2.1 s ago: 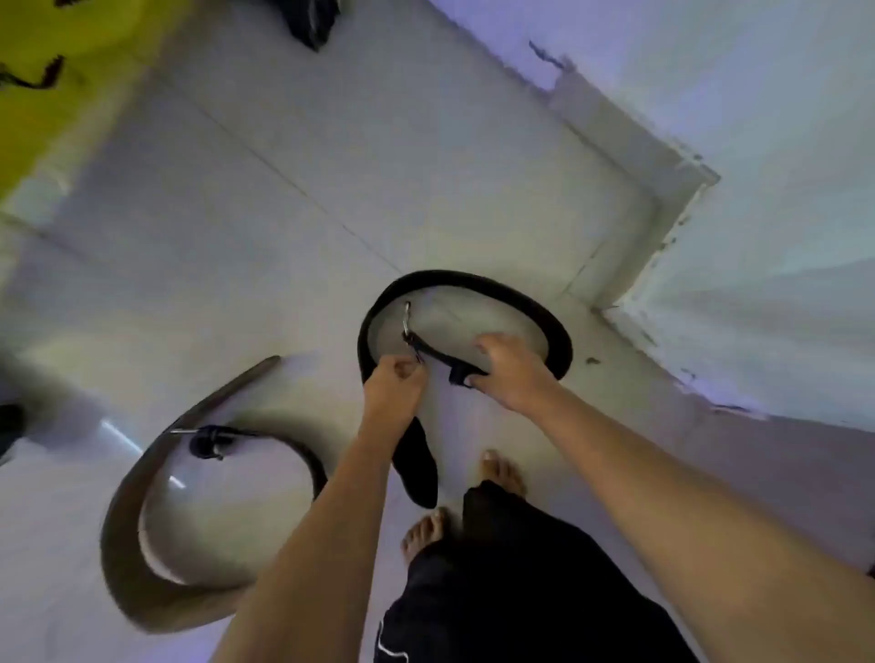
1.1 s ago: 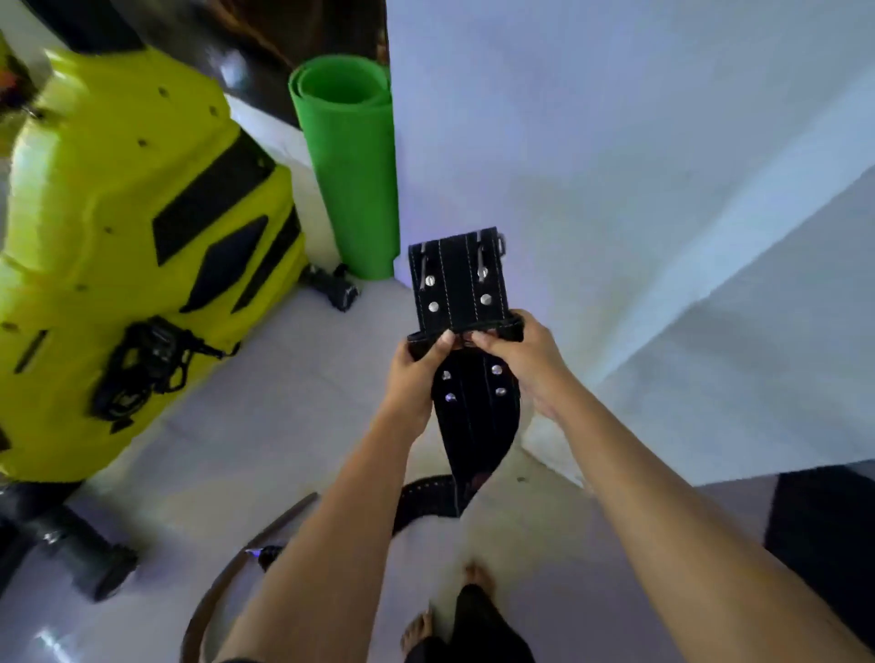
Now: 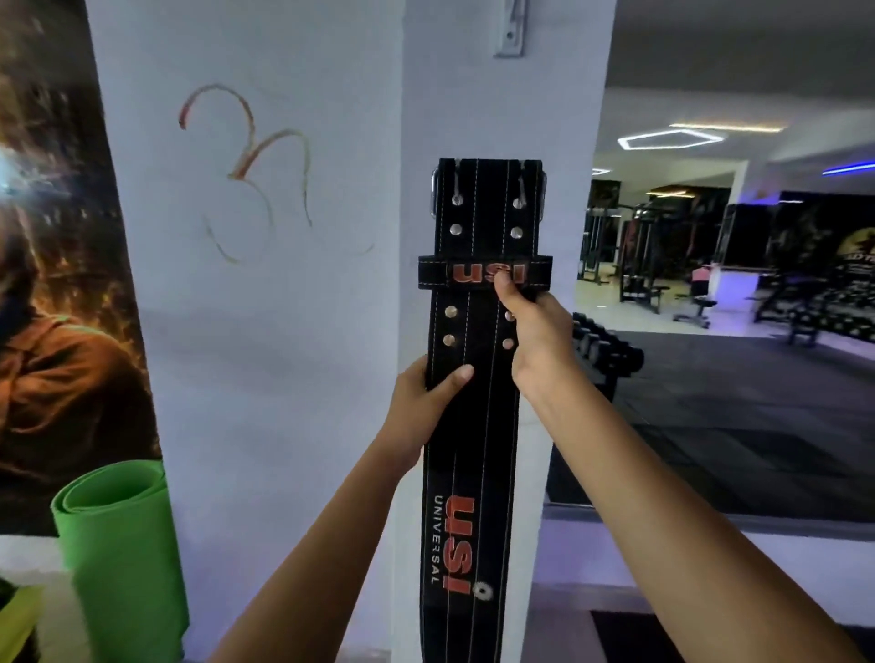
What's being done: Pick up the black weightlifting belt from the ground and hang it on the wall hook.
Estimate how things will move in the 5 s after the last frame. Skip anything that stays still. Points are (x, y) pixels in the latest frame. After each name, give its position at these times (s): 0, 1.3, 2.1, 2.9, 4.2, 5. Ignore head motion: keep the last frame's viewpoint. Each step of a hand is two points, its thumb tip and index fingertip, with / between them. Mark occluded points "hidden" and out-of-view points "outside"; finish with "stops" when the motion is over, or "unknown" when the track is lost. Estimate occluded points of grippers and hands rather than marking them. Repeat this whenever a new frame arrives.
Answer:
black USI weightlifting belt: (469, 492) (503, 484) (506, 501) (499, 484) (502, 472) (499, 332)
left hand: (471, 369)/(471, 360) (512, 428)/(505, 411) (514, 290)/(509, 286) (505, 268)/(498, 263) (458, 201)/(485, 213) (457, 88)/(489, 101)
right hand: (493, 274)/(499, 282) (546, 278)/(557, 297) (526, 448)/(523, 424) (522, 444)/(520, 421) (525, 283)/(527, 263) (582, 77)/(546, 122)

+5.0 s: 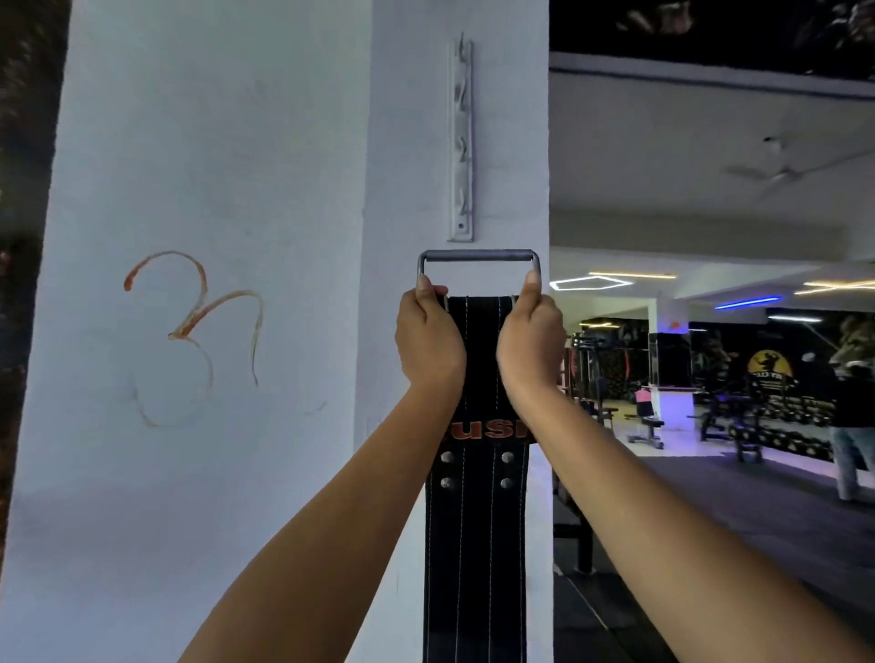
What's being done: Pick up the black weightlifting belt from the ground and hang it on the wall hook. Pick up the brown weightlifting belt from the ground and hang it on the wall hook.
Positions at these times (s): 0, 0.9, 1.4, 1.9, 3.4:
black USI weightlifting belt: (476, 533) (461, 396) (463, 402) (459, 443) outside
left hand: (416, 278)/(448, 288) (421, 218)/(430, 222) (424, 218)/(438, 246) (453, 291)/(434, 276) unknown
right hand: (537, 272)/(505, 304) (509, 210)/(489, 237) (489, 212)/(488, 250) (482, 274)/(497, 279) unknown

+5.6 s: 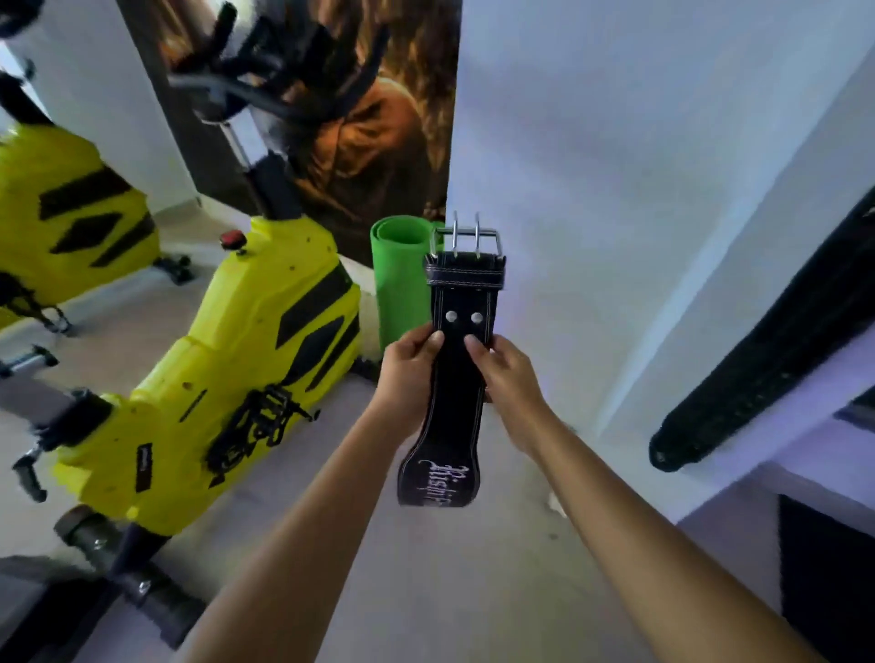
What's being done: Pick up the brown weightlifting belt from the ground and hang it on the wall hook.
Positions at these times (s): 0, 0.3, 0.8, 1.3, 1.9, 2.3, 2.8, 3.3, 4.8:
brown and black Rishi Fitness weightlifting belt: (443, 465) (650, 413) outside outside outside outside outside outside outside
left hand: (439, 340)/(453, 333) (632, 260)/(657, 244) outside outside outside outside outside outside outside
right hand: (463, 337)/(457, 342) (669, 197)/(659, 213) outside outside outside outside outside outside outside

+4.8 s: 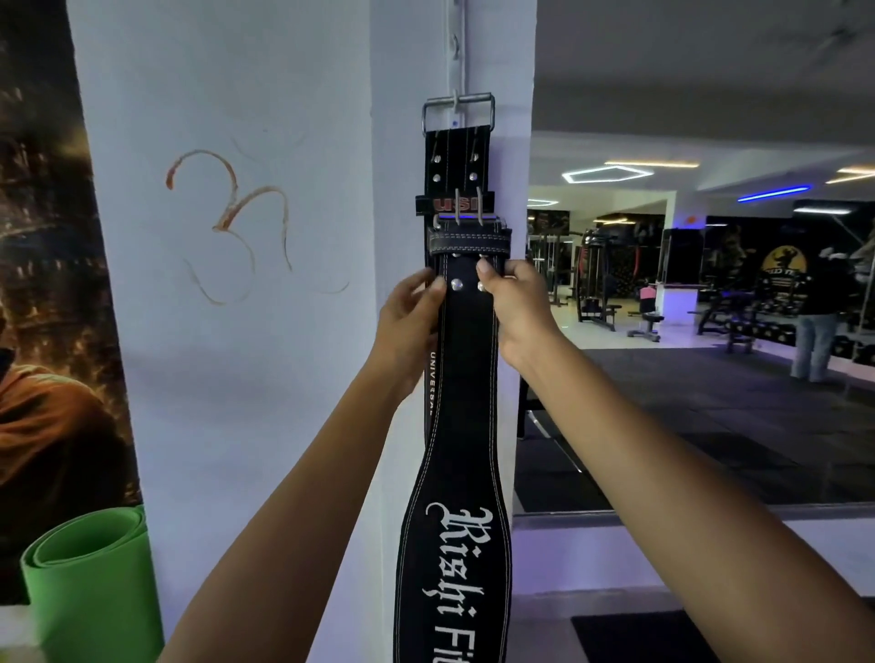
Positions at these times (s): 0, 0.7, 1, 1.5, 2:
brown and black Rishi Fitness weightlifting belt: (458, 526) (451, 495) (432, 455) (434, 354) (457, 260)
left hand: (442, 280)/(439, 273) (416, 213)/(433, 228) (398, 188)/(415, 202) (413, 139)/(428, 152) (437, 34)/(442, 46)
right hand: (473, 262)/(475, 267) (477, 208)/(454, 228) (459, 184)/(437, 204) (459, 136)/(445, 158) (480, 35)/(473, 56)

